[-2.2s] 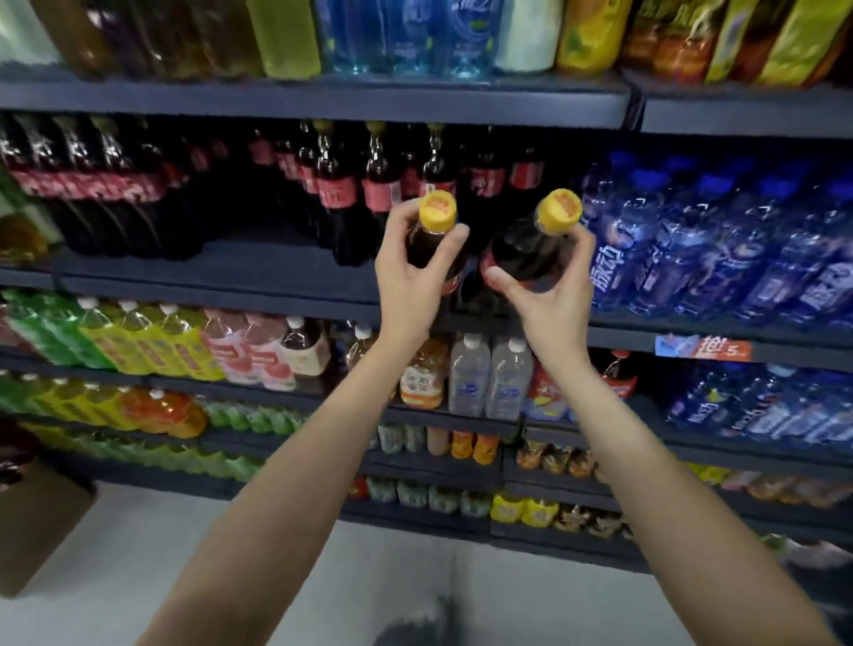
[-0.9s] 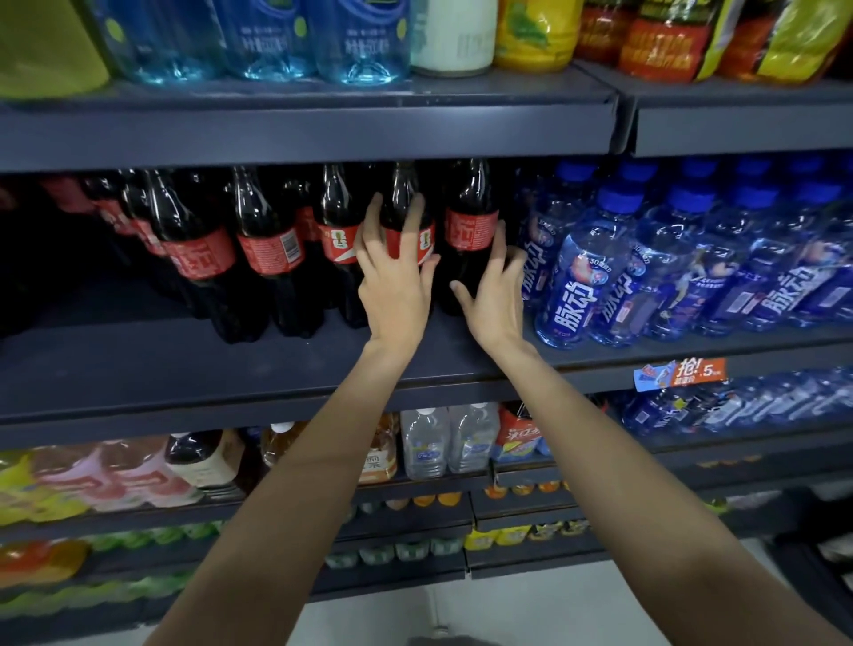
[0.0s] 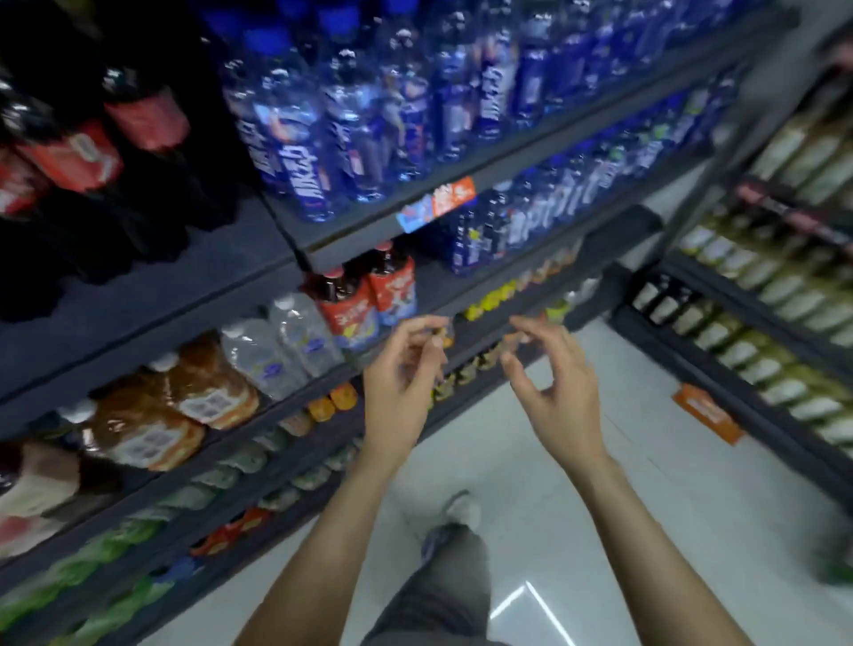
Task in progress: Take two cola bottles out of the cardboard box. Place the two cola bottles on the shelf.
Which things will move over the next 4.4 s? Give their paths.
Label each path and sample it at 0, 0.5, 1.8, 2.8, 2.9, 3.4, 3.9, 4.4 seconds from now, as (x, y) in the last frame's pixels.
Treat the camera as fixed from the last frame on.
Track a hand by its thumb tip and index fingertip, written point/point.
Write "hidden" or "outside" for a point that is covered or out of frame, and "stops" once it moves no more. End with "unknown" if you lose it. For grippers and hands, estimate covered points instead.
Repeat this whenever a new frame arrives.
yellow-capped cola bottle: hidden hidden outside outside outside outside (751, 595) (89, 327)
left hand: (438, 336)/(449, 325) (734, 450)/(742, 448) outside outside outside outside outside outside
right hand: (507, 350)/(510, 324) (828, 522)/(824, 507) outside outside outside outside outside/(775, 455) outside

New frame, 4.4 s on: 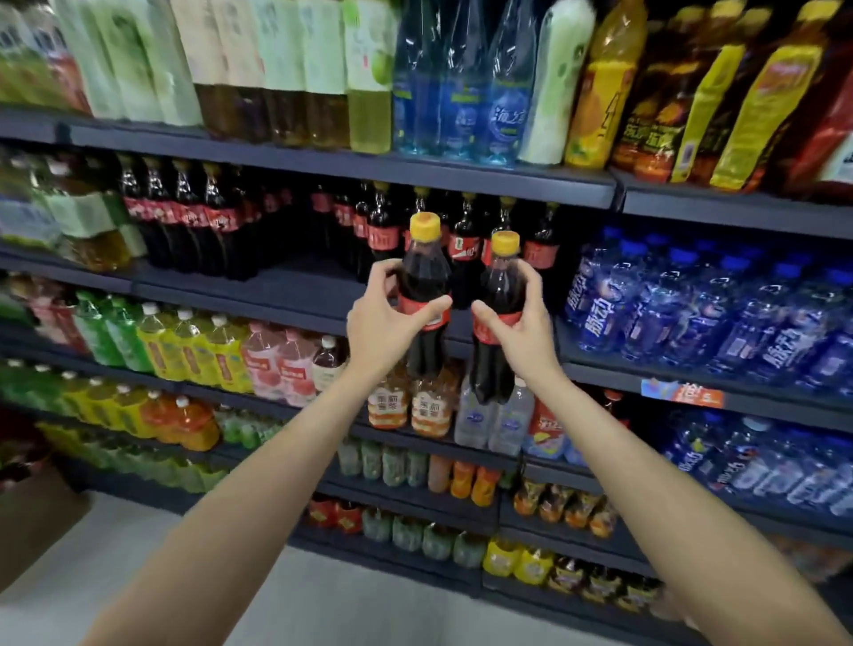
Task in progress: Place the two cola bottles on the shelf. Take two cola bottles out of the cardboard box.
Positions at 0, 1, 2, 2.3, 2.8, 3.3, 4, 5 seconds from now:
yellow-capped cola bottle: (424, 298) (431, 252) stops
yellow-capped cola bottle: (497, 317) (467, 257) (476, 261) stops
left hand: (451, 297)/(410, 266) (449, 249)/(421, 223) (436, 292)/(428, 273) (561, 420)/(570, 426) outside unknown
right hand: (475, 302)/(510, 261) (449, 265)/(493, 220) (503, 317)/(515, 293) (630, 468)/(635, 461) outside unknown

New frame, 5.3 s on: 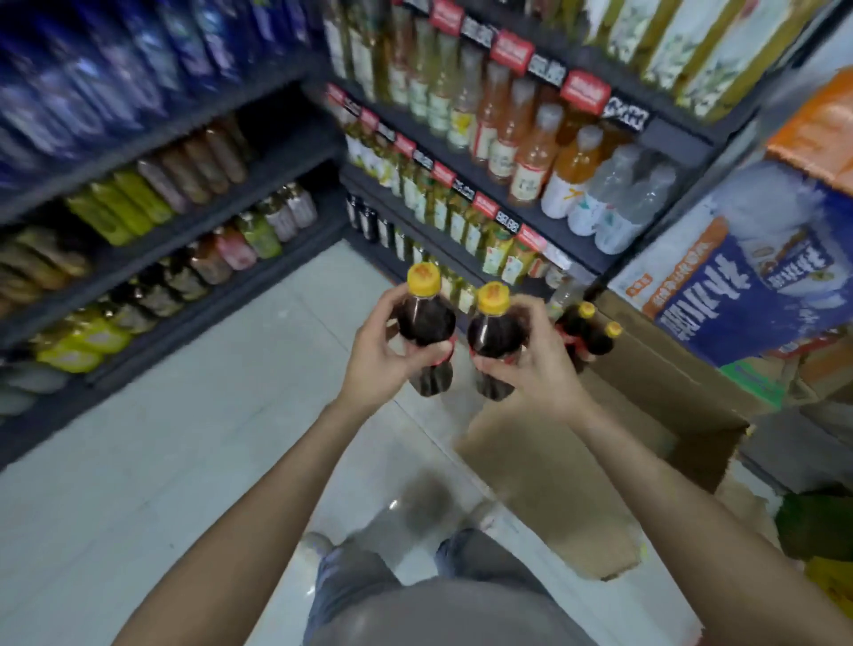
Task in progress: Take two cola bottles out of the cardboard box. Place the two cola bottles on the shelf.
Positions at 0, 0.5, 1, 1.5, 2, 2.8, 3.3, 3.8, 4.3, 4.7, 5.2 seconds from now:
yellow-capped cola bottle: (428, 330) outside outside outside outside outside outside stops
yellow-capped cola bottle: (494, 340) outside outside outside outside outside outside stops
left hand: (450, 349)/(424, 294) outside outside outside outside outside outside (34, 326)/(48, 316) (425, 343)/(433, 342) (565, 348)/(565, 332) (575, 343)/(572, 303)
right hand: (476, 363)/(502, 308) outside outside outside outside outside outside (82, 336)/(113, 323) (510, 402)/(508, 395) (613, 373)/(623, 371) (580, 360)/(609, 342)

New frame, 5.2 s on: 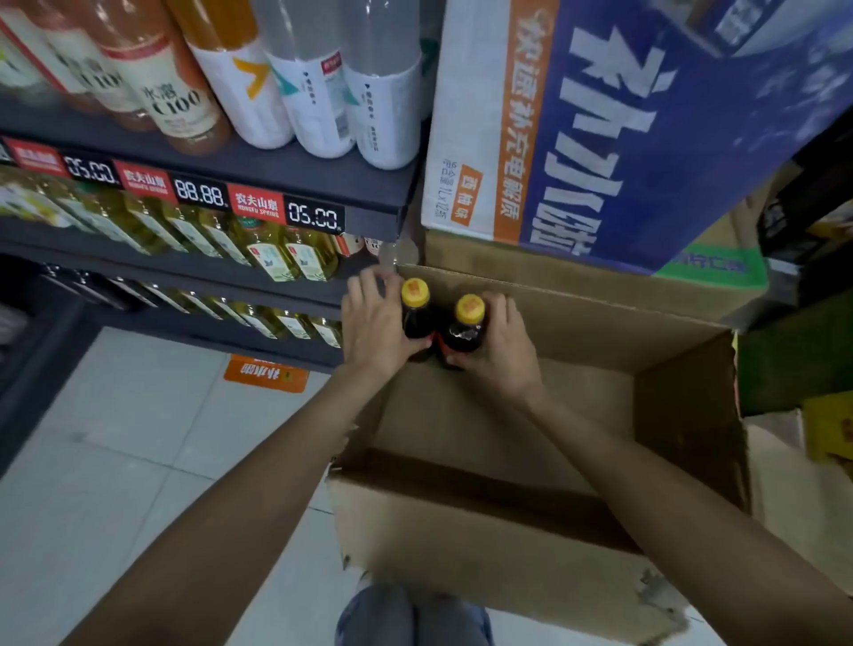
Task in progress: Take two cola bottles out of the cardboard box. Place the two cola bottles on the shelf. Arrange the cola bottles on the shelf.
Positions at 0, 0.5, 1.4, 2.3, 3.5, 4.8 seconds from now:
yellow-capped cola bottle: (417, 317) (371, 336) hidden hidden hidden hidden
yellow-capped cola bottle: (462, 330) (490, 279) hidden hidden hidden hidden
left hand: (430, 335)/(392, 275) (404, 386)/(346, 279) unknown
right hand: (450, 360)/(477, 307) (445, 332)/(478, 221) unknown

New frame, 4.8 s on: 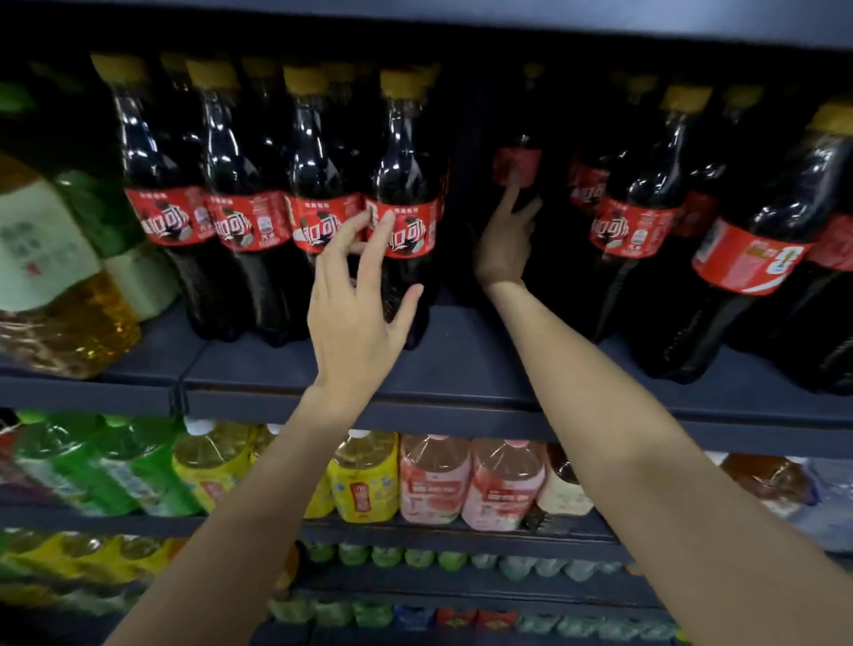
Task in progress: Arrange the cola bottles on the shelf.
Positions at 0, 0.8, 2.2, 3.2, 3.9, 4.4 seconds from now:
yellow-capped cola bottle: (629, 226) (629, 226) (609, 229) (486, 188) hidden hidden
yellow-capped cola bottle: (746, 256) (746, 256) (754, 253) (574, 215) (486, 207) (474, 208)
yellow-capped cola bottle: (516, 168) (479, 169) (494, 159) hidden hidden hidden
left hand: (414, 277)/(378, 216) (414, 277)/(378, 214) (614, 284)/(557, 225) (489, 271)/(483, 189) (486, 296)/(454, 241) (483, 309)/(456, 249)
right hand: (487, 230)/(516, 171) (457, 229)/(512, 165) (679, 327)/(779, 262) (532, 281)/(600, 207) (473, 262)/(504, 213) (466, 258)/(498, 213)

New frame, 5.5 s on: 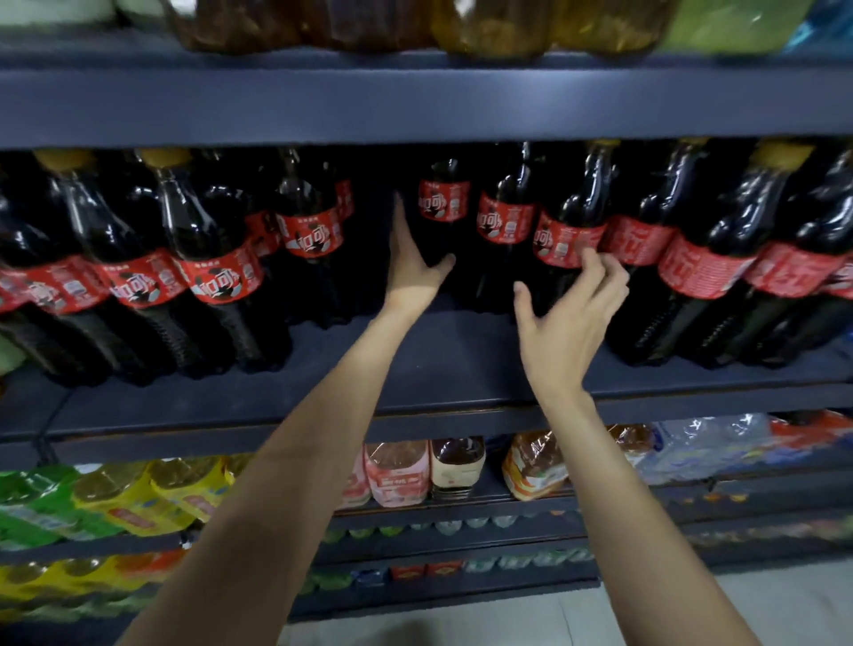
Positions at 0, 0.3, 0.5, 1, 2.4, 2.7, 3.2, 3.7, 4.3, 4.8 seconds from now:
yellow-capped cola bottle: (444, 202) (438, 209) (422, 250) (311, 279) (295, 269) stops
yellow-capped cola bottle: (566, 240) (570, 241) (570, 248) (438, 255) (379, 177) (376, 185) (376, 185) hidden hidden hidden
yellow-capped cola bottle: (504, 220) (504, 220) (504, 220) (504, 220) (504, 220) (504, 220) (503, 215) (380, 197) stops
left hand: (453, 259)/(398, 202) (457, 254)/(407, 197) (448, 296)/(380, 238) (351, 313)/(260, 280) (340, 350)/(293, 289) (339, 350)/(290, 290) (344, 346)/(282, 299) (333, 346)/(278, 294) (348, 351)/(327, 311) (410, 268)/(364, 205)
right hand: (524, 278)/(578, 253) (526, 283)/(600, 241) (535, 285)/(606, 241) (425, 303)/(474, 215) (396, 235)/(405, 176) (402, 257)/(415, 209) (465, 268)/(523, 244) (371, 255)/(406, 219) (399, 246)/(421, 214) (424, 228)/(465, 173)

